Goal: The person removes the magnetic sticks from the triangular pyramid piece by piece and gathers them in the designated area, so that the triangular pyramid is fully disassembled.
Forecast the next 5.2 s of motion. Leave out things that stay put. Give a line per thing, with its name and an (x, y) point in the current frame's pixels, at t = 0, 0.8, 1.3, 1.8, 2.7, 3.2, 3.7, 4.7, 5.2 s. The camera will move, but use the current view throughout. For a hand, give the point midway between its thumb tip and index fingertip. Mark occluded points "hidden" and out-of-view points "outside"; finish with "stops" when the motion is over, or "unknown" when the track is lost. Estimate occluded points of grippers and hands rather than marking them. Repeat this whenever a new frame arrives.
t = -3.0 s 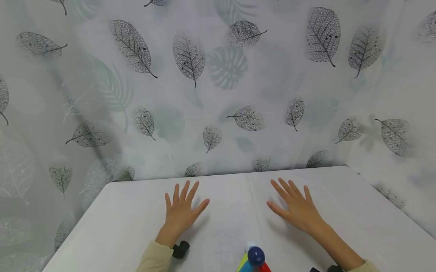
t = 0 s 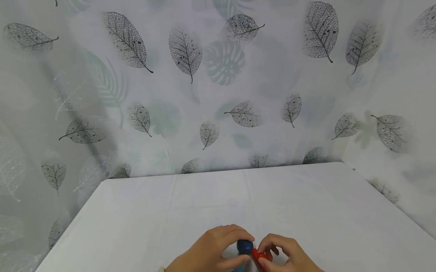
dark blue magnetic ball: (245, 246) (221, 238) (216, 240) (216, 243) hidden hidden hidden hidden (220, 245)
light blue magnetic stick: (239, 267) (228, 259) (225, 259) (224, 261) (225, 262) (225, 262) (225, 262) (225, 262) (230, 261)
red magnetic stick: (263, 260) (264, 260) (264, 260) (265, 261) (267, 263) (272, 263) (286, 265) (291, 270) (295, 269)
red magnetic stick: (257, 256) (257, 256) (257, 256) (257, 256) (257, 256) (257, 256) (257, 256) (257, 256) (266, 259)
left hand: (253, 250) (227, 241) (222, 242) (221, 245) (241, 267) (241, 267) (241, 266) (240, 267) (236, 246)
right hand: (261, 255) (262, 254) (263, 255) (263, 254) (264, 257) (273, 257) (291, 260) outside outside

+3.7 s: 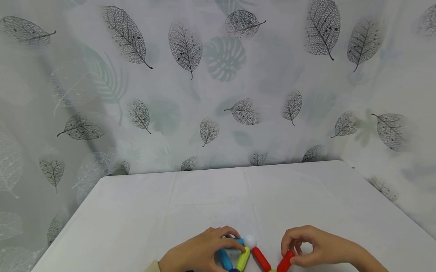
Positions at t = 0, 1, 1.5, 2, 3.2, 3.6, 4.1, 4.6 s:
dark blue magnetic ball: hidden hidden (220, 243) (228, 242) (241, 250) (240, 253) stops
light blue magnetic stick: (239, 242) (239, 242) (237, 243) (246, 242) (258, 248) (257, 248) (251, 249) hidden
light blue magnetic stick: (225, 259) (225, 259) (230, 259) (239, 258) (252, 263) stops
white magnetic ball: (250, 241) (250, 241) (254, 241) (262, 239) hidden hidden hidden hidden
yellow-green magnetic stick: (243, 258) (243, 258) (248, 258) (257, 257) hidden hidden hidden hidden
red magnetic stick: (285, 262) (290, 268) (294, 266) (305, 264) (324, 264) (323, 264) stops
red magnetic stick: (261, 258) (261, 258) (266, 257) (275, 255) hidden hidden hidden hidden
dark blue magnetic ball: (234, 270) (234, 270) (243, 270) (251, 269) hidden hidden hidden hidden
lime green magnetic ball: (272, 270) (272, 270) (280, 269) (290, 268) hidden hidden hidden (309, 267)
left hand: (240, 263) (240, 265) (236, 244) (232, 246) (247, 253) stops
right hand: (290, 258) outside (293, 270) (301, 263) (249, 251) (247, 251) (249, 257) (248, 262)

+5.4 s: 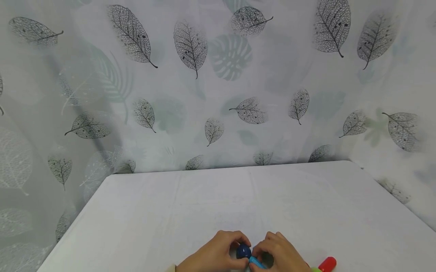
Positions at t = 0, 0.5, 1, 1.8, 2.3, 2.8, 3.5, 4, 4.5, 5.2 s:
dark blue magnetic ball: (244, 252) (239, 245) (225, 218) (197, 194) stops
white magnetic ball: hidden hidden hidden hidden hidden hidden (280, 244) (272, 244) stops
yellow-green magnetic stick: hidden hidden hidden hidden hidden hidden (280, 263) (273, 262) stops
red magnetic stick: (327, 265) (327, 265) (327, 265) (327, 265) (327, 265) (327, 265) (331, 260) (321, 256) stops
red magnetic stick: hidden hidden hidden hidden hidden hidden (290, 251) (282, 249) stops
left hand: (252, 256) (245, 245) (231, 218) (203, 194) (201, 193) (203, 191) (223, 209) (236, 223) (257, 248) (259, 249)
right hand: (252, 261) (254, 262) (255, 262) (256, 264) (257, 265) (256, 255) (273, 246) (266, 244) stops

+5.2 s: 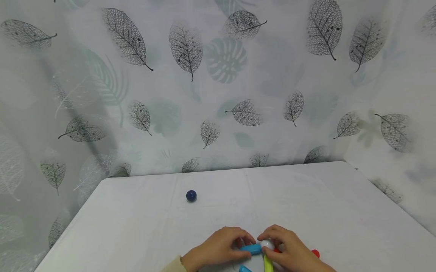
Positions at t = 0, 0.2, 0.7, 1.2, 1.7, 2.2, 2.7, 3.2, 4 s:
light blue magnetic stick: (250, 249) (250, 248) (248, 242) (236, 220) (225, 202) (219, 196) stops
left hand: (255, 250) (255, 250) (252, 243) (240, 222) (229, 203) (222, 197) (222, 197) (225, 196) (248, 225)

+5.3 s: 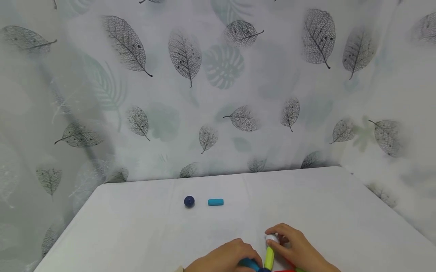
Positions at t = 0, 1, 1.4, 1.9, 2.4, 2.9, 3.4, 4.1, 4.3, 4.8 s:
light blue magnetic stick: (251, 264) (248, 259) (239, 251) (229, 232) (219, 219) (216, 216) stops
white magnetic ball: (272, 240) (272, 241) (272, 240) (272, 240) (272, 239) (272, 239) (272, 240) (270, 240) (268, 239) (262, 241)
dark blue magnetic ball: (264, 270) hidden hidden hidden (265, 270) (265, 271) outside outside outside outside
left hand: (261, 270) (257, 264) (248, 256) (236, 235) (221, 220) (215, 216) (213, 213) (215, 214) (216, 213) (224, 214)
right hand: (268, 238) (268, 239) (268, 238) (268, 238) (268, 238) (268, 238) (272, 241) (279, 251) (277, 251) (273, 250)

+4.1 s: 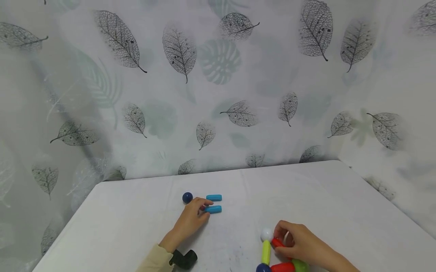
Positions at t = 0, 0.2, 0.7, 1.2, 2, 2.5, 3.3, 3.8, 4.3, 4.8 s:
white magnetic ball: (267, 235) (265, 234) (259, 236) (254, 244) (252, 251) (250, 254) (250, 254) (248, 255) (246, 253) (231, 249)
yellow-green magnetic stick: (266, 252) (265, 252) (263, 254) (264, 260) (262, 265) stops
red magnetic stick: hidden hidden hidden (287, 226) (282, 229) (281, 226) (282, 231) (277, 227) stops
red magnetic stick: (279, 244) (277, 243) (274, 242) (270, 245) (268, 250) (271, 252) hidden hidden hidden hidden
lime green magnetic ball: (301, 265) (299, 263) hidden hidden hidden hidden hidden (285, 241) stops
left hand: (213, 210) (214, 209) (222, 210) (244, 232) (258, 253) (257, 256) (257, 257) (255, 257) (252, 254) (237, 250)
right hand: (276, 246) (274, 245) (270, 244) (265, 248) (258, 253) (262, 250) (258, 267) (256, 264) (259, 266) (260, 267)

